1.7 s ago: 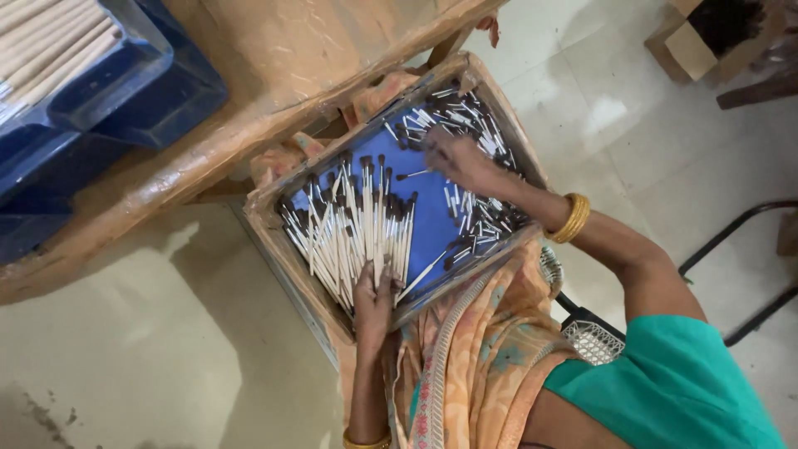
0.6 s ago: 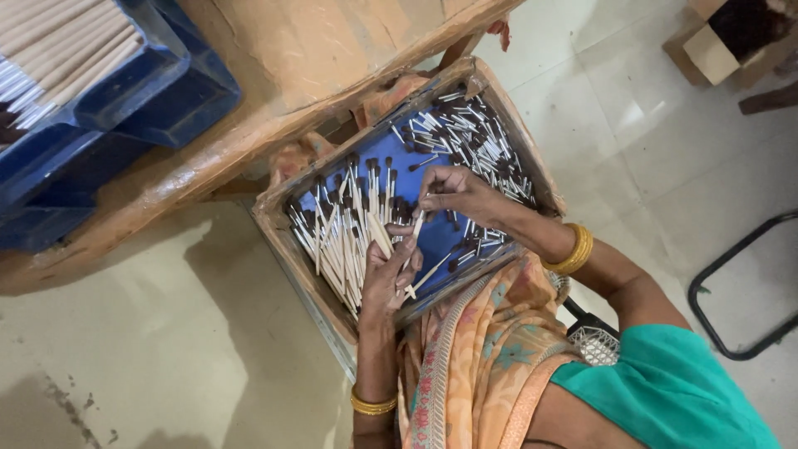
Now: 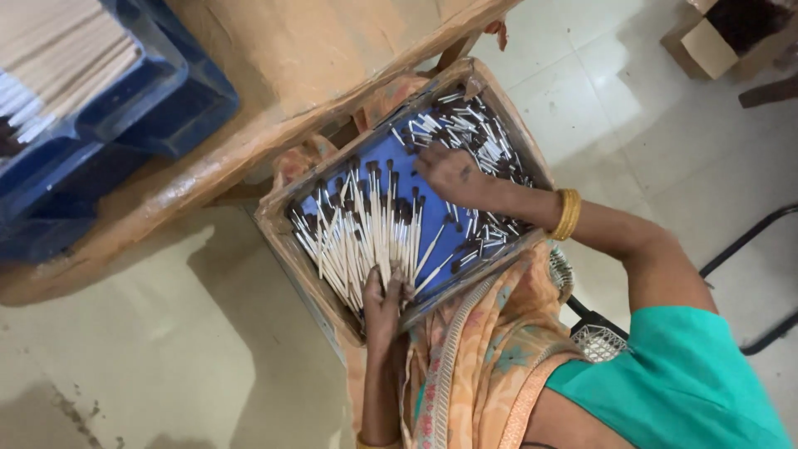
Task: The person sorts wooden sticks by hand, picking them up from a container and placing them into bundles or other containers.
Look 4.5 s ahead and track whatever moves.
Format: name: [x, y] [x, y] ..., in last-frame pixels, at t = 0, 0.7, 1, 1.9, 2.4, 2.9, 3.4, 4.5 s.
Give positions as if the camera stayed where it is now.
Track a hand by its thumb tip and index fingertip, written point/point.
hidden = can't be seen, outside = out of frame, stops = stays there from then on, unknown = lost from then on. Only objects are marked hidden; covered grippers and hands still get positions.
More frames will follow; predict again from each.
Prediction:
wooden brush handle: hidden [383, 256] [388, 254] [406, 246] hidden hidden hidden hidden
wooden brush handle: hidden hidden hidden [387, 266] [388, 275] [389, 284] [405, 268] hidden
brush head with metal ferrule: [421, 162] [415, 202] [402, 197] hidden hidden hidden hidden hidden
brush head with metal ferrule: hidden hidden hidden hidden hidden [416, 189] [413, 227] hidden
left hand: [398, 270]/[398, 261] [409, 249]/[410, 239] [395, 261]/[393, 245] [396, 258]/[402, 246] [393, 274]/[390, 259] [386, 269]/[390, 255] [402, 266]/[405, 262] [372, 108]/[369, 93]
right hand: [428, 177]/[422, 166] [417, 199]/[419, 199] [398, 191]/[407, 187] [413, 206]/[411, 208] [431, 179]/[416, 167] [417, 189]/[417, 190] [414, 223]/[413, 223] [404, 38]/[419, 21]

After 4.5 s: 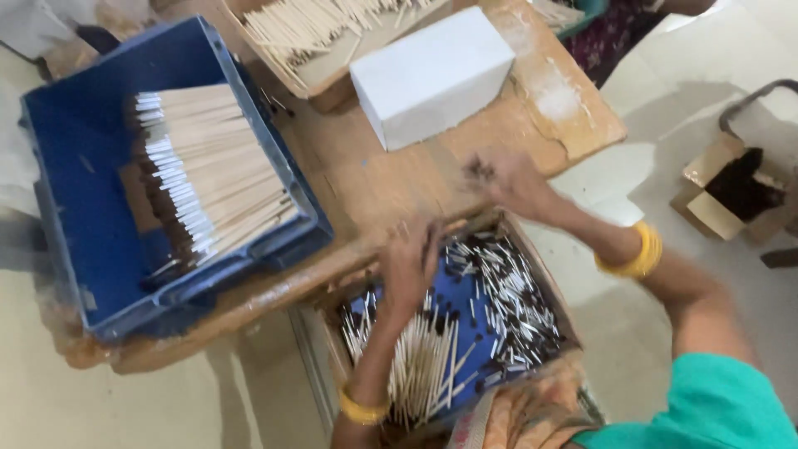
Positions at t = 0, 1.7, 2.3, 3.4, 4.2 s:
bundle of wooden sticks: hidden outside [483, 45] [450, 363] [444, 375]
left hand: [433, 231]/[432, 221] [371, 314]/[338, 297] [369, 329]/[345, 314] [470, 363]/[450, 340] [460, 378]/[449, 355]
right hand: [460, 185]/[470, 173] [334, 6]/outside [459, 19]/outside [466, 403]/[449, 382] [483, 391]/[465, 384]

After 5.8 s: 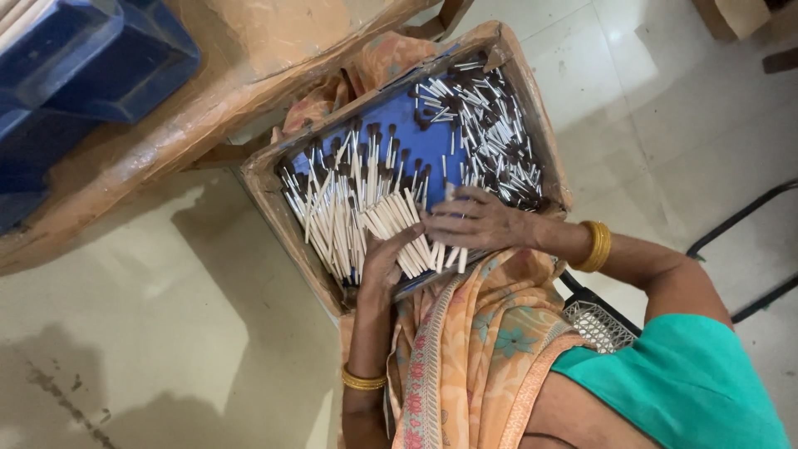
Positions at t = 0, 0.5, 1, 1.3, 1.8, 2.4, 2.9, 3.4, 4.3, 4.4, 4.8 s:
left hand: [418, 228]/[406, 213] [427, 235]/[417, 212] [428, 231]/[416, 210] [423, 229]/[416, 209] [422, 226]/[413, 209] [427, 232]/[412, 213] [418, 230]/[411, 214] [428, 233]/[389, 223] [427, 235]/[406, 217] [423, 234]/[411, 215] [415, 228]/[414, 214]
right hand: [441, 232]/[427, 228] [438, 198]/[436, 205] [434, 215]/[433, 213] [447, 223]/[436, 220] [443, 223]/[433, 211] [441, 198]/[439, 206] [453, 242]/[425, 239] [427, 222]/[449, 195] [434, 217]/[434, 213] [443, 204]/[440, 201] [454, 257]/[430, 241]

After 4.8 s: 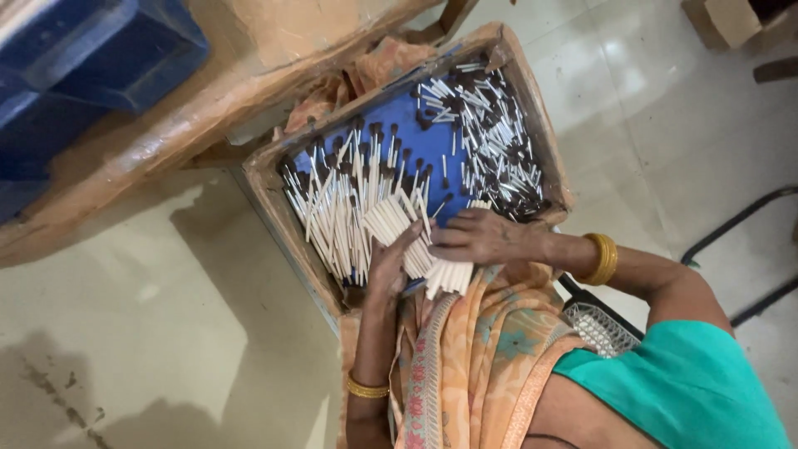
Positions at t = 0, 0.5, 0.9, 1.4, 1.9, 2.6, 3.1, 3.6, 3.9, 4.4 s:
bundle of wooden sticks: [415, 239] [409, 236] [418, 245] [420, 249] [426, 245] [428, 244] [431, 213] [434, 252] [441, 244] [430, 210]
left hand: [417, 227]/[416, 213] [421, 235]/[421, 207] [423, 247]/[419, 208] [418, 256]/[410, 214] [424, 249]/[418, 204] [421, 241]/[417, 221] [433, 239]/[430, 219] [424, 244]/[428, 216] stops
right hand: [455, 257]/[432, 240] [445, 218]/[442, 191] [450, 252]/[436, 244] [459, 252]/[426, 250] [447, 242]/[437, 232] [440, 233]/[428, 219] [428, 219]/[427, 200] [444, 250]/[427, 233] [436, 240]/[427, 224] [428, 228]/[431, 205]

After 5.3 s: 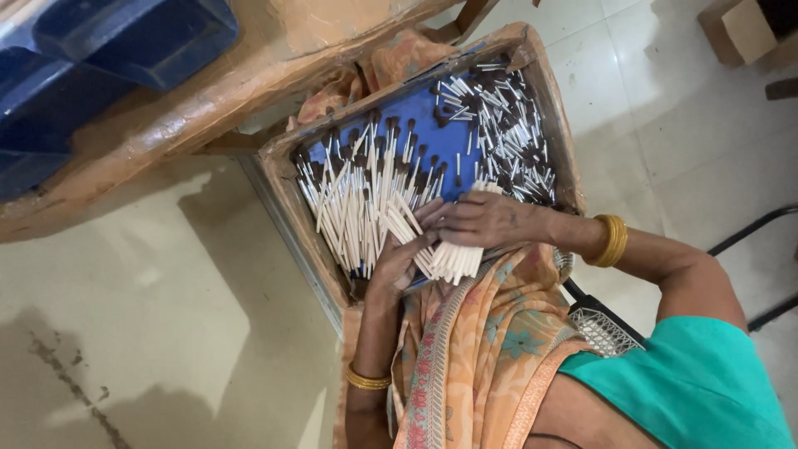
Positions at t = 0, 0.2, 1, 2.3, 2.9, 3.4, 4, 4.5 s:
bundle of wooden sticks: [459, 243] [463, 202] [464, 207] outside [400, 22] [548, 3] outside outside
left hand: [434, 239]/[434, 201] [426, 234]/[435, 192] [427, 238]/[431, 206] [483, 30]/outside outside outside outside outside
right hand: [458, 232]/[436, 230] [446, 214]/[439, 198] [450, 232]/[447, 190] [415, 89]/[397, 25] [417, 109]/outside [464, 25]/[477, 14] outside outside

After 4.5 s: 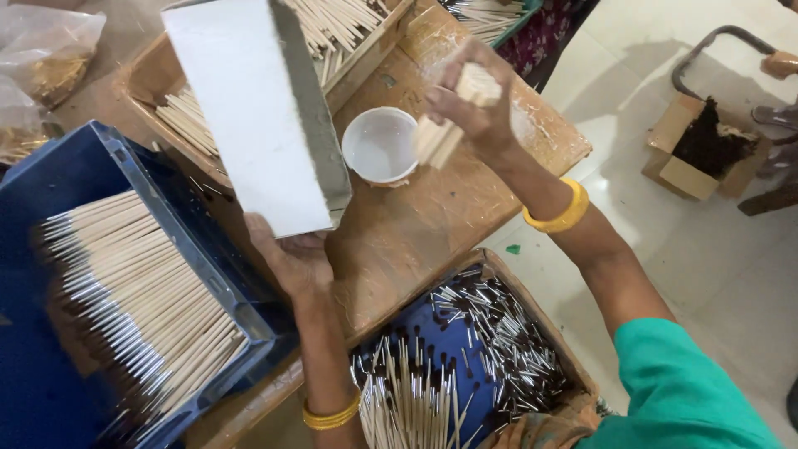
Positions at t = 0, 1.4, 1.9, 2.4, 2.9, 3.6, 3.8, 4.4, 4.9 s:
white cardboard box cover: [259, 115] [280, 119] [346, 127] [388, 135] [367, 168] hidden hidden hidden hidden
bundle of wooden sticks: [459, 110] [401, 107] [490, 50] [501, 39] [569, 251] [430, 426] [427, 420] [426, 398] [432, 412]
brush head with metal ferrule: hidden hidden hidden hidden hidden hidden hidden [446, 367] [451, 349]
left hand: [253, 220]/[279, 198] [265, 219]/[279, 196] [340, 204]/[291, 186] [394, 216]/[346, 174] [494, 320]/[493, 305] [451, 425]/[437, 408] [452, 415]/[444, 405] [450, 404]/[444, 386] [457, 419]/[452, 405]
right hand: [431, 96]/[448, 89] [374, 88]/[385, 86] outside/[497, 6] [503, 24]/[520, 9] [594, 236]/[564, 236] [457, 298]/[437, 291] [456, 291]/[441, 285] [448, 382]/[437, 378] [453, 346]/[448, 347]

